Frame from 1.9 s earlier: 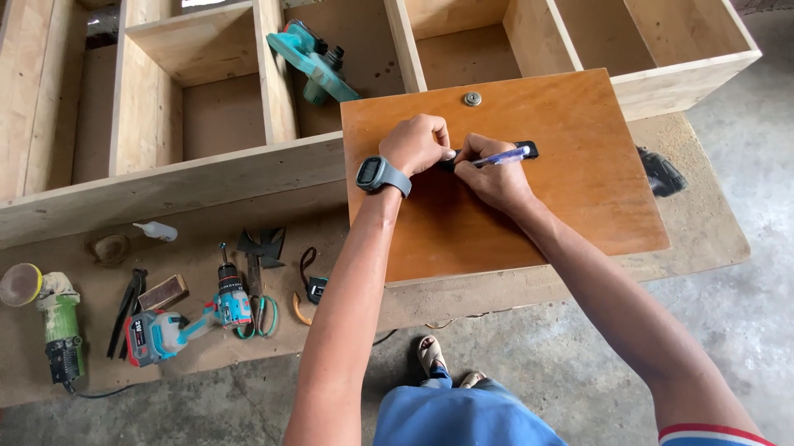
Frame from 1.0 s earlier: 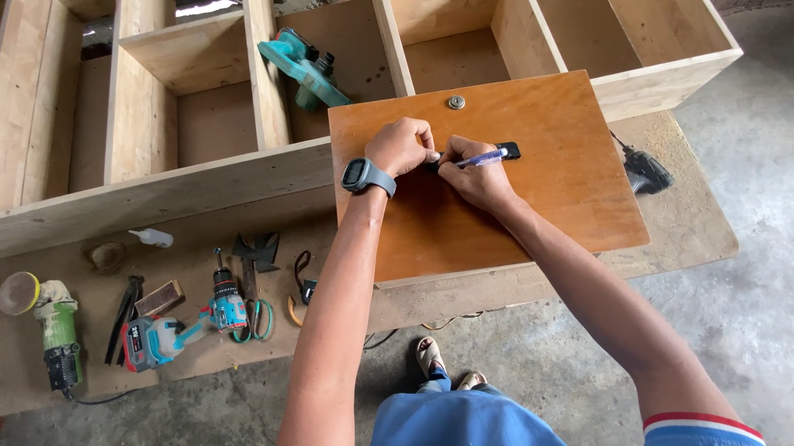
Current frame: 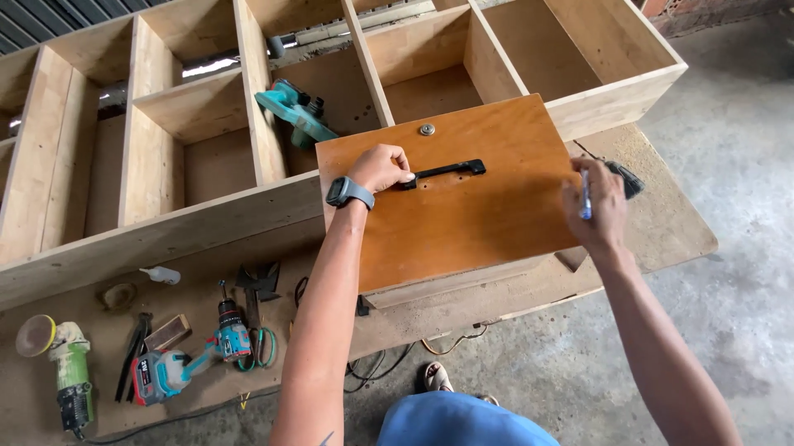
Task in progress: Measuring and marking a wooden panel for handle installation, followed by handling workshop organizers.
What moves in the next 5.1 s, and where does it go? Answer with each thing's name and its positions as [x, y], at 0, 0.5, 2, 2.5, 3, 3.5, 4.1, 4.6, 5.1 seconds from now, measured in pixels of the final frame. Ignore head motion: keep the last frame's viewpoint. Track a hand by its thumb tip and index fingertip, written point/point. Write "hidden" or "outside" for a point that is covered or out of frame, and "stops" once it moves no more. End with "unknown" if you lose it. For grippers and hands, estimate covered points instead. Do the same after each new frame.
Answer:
black cabinet handle: [443, 171] [437, 171] [453, 173] [450, 173] [443, 172] [375, 176] [338, 271] hidden hidden
blue ballpoint pen: [584, 196] [475, 194] [444, 166] [450, 160] [581, 199] [566, 207] [561, 206] [582, 209] [392, 156]
teal and black tape measure: [312, 315] [312, 315] [312, 315] [312, 315] [312, 315] [312, 315] [312, 315] [302, 318] [408, 195]
left hand: [410, 180]/[409, 175] [408, 181]/[407, 175] [415, 178]/[410, 174] [412, 178]/[410, 174] [412, 179]/[409, 176] [359, 196]/[349, 194] [335, 290]/[333, 300] [308, 314]/[292, 309] [396, 220]/[323, 153]
right hand: [567, 186]/[572, 165] [444, 204]/[439, 198] [417, 181]/[421, 186] [422, 178]/[425, 182] [567, 193]/[561, 174] [554, 202]/[553, 181] [551, 194]/[545, 181] [562, 184]/[554, 176] [395, 181]/[397, 206]

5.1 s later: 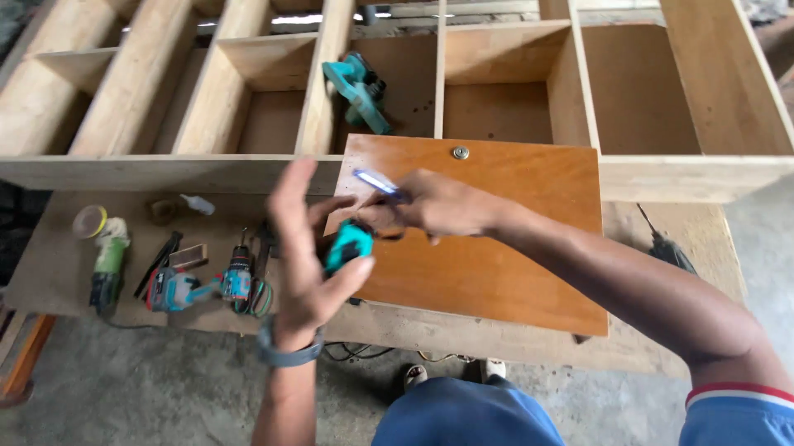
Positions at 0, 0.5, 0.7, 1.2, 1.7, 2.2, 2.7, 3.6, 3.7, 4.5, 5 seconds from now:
blue ballpoint pen: [382, 186] [433, 91] [425, 91] [421, 127] [426, 103] [416, 135] [409, 160] [420, 127] [418, 145] [409, 158] [410, 164]
teal and black tape measure: [349, 248] [386, 301] [386, 366] [407, 336] stops
left hand: [356, 255]/[301, 169] [414, 289]/[401, 291] [393, 326]/[398, 340] [417, 289]/[428, 310] [422, 288]/[429, 310] [422, 295]/[432, 317] [421, 295]/[431, 316] stops
right hand: [373, 214]/[374, 235] [430, 143]/[424, 142] [427, 128]/[426, 125] [428, 141]/[432, 141] [426, 114]/[426, 122] [405, 167]/[412, 182] [415, 193]/[423, 191] [417, 167]/[409, 168] [416, 181]/[400, 186] [416, 192]/[421, 190] [418, 195]/[420, 195]

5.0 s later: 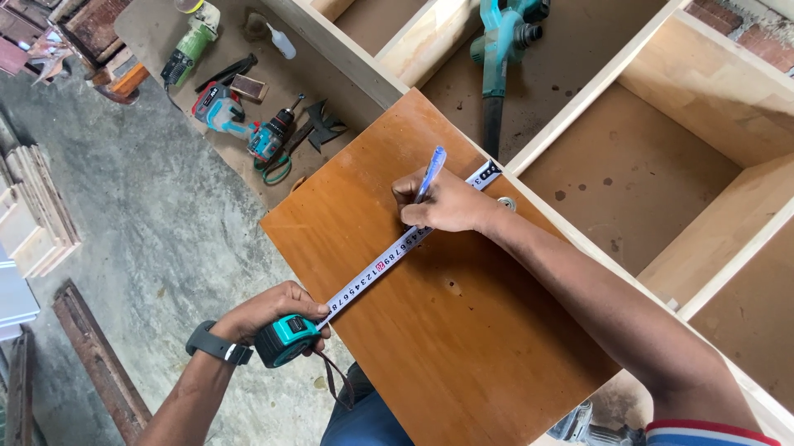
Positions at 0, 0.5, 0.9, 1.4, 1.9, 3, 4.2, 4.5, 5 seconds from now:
blue ballpoint pen: [428, 178] [430, 177] [430, 177] [431, 178] [431, 181] [434, 178] outside outside [188, 314]
teal and black tape measure: [287, 339] [287, 339] [287, 339] [287, 339] [287, 339] [287, 336] [236, 172] [225, 196] [212, 291]
left hand: [331, 312]/[325, 334] [330, 312]/[324, 335] [330, 312]/[323, 336] [330, 313]/[324, 336] [330, 313]/[323, 337] [330, 312]/[325, 335] [250, 132]/[263, 160] [226, 158]/[245, 179] [183, 240]/[206, 240]
right hand: [410, 217]/[410, 220] [410, 216]/[411, 220] [409, 217]/[413, 219] [410, 215]/[410, 217] [410, 214]/[408, 219] [411, 215]/[409, 218] outside [278, 430]/[338, 418] [158, 273]/[246, 265]

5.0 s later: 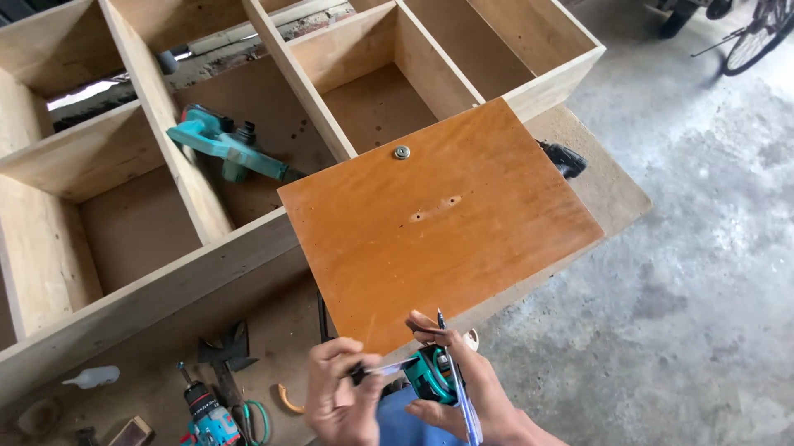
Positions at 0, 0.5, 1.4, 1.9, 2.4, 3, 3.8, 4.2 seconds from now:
black cabinet handle: [323, 317] [323, 317] [319, 312] [365, 196] [432, 186] [427, 194] stops
blue ballpoint pen: [458, 382] [453, 371] [387, 311] [540, 194] [499, 173] [489, 173] stops
teal and black tape measure: [432, 374] [435, 364] [378, 303] [387, 298] stops
left hand: [382, 370]/[381, 360] [260, 388]/[286, 388] [319, 327]/[318, 335] [352, 226]/[342, 230] [418, 198]/[410, 198] [397, 210]/[396, 202] stops
right hand: [411, 406]/[414, 327] [407, 391]/[416, 323] [360, 341]/[355, 281] [510, 174]/[512, 160] [471, 177]/[472, 166] [466, 177]/[466, 164] stops

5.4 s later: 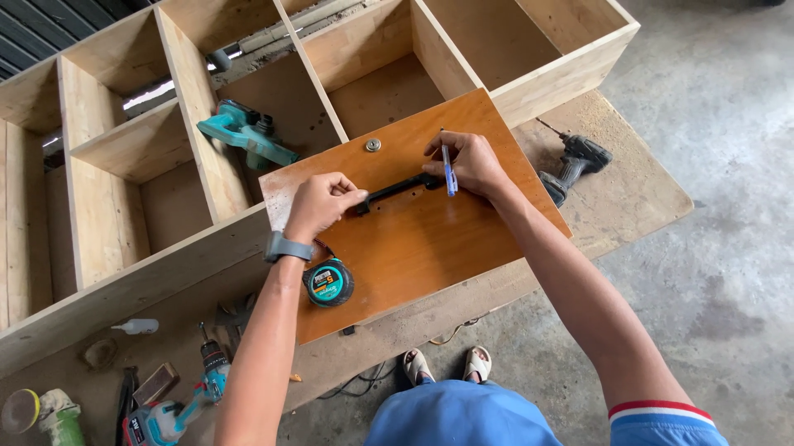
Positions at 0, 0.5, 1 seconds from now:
black cabinet handle: [397, 188] [303, 207] [325, 247]
blue ballpoint pen: [447, 166] [463, 150] [418, 207]
left hand: [362, 202]/[358, 196] [284, 230]/[297, 215] [338, 281]/[303, 269]
right hand: [425, 171]/[427, 154] [442, 138]/[443, 124] [387, 185]/[389, 168]

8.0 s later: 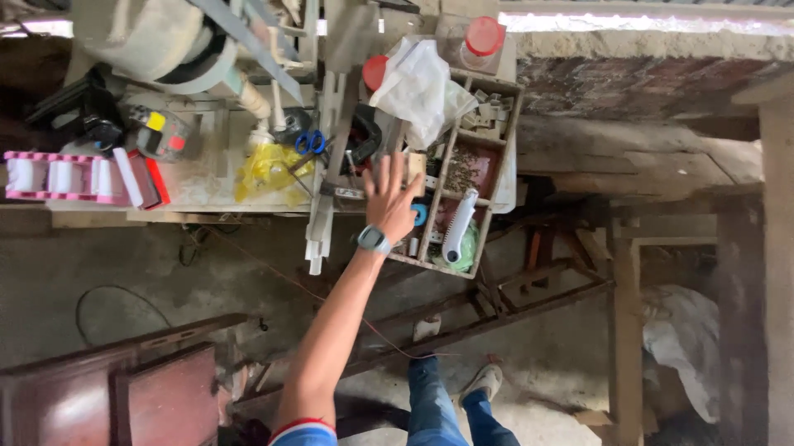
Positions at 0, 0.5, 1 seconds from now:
left hand: [414, 210]/[420, 175] [316, 227]/[294, 213] [336, 343]/[330, 322]

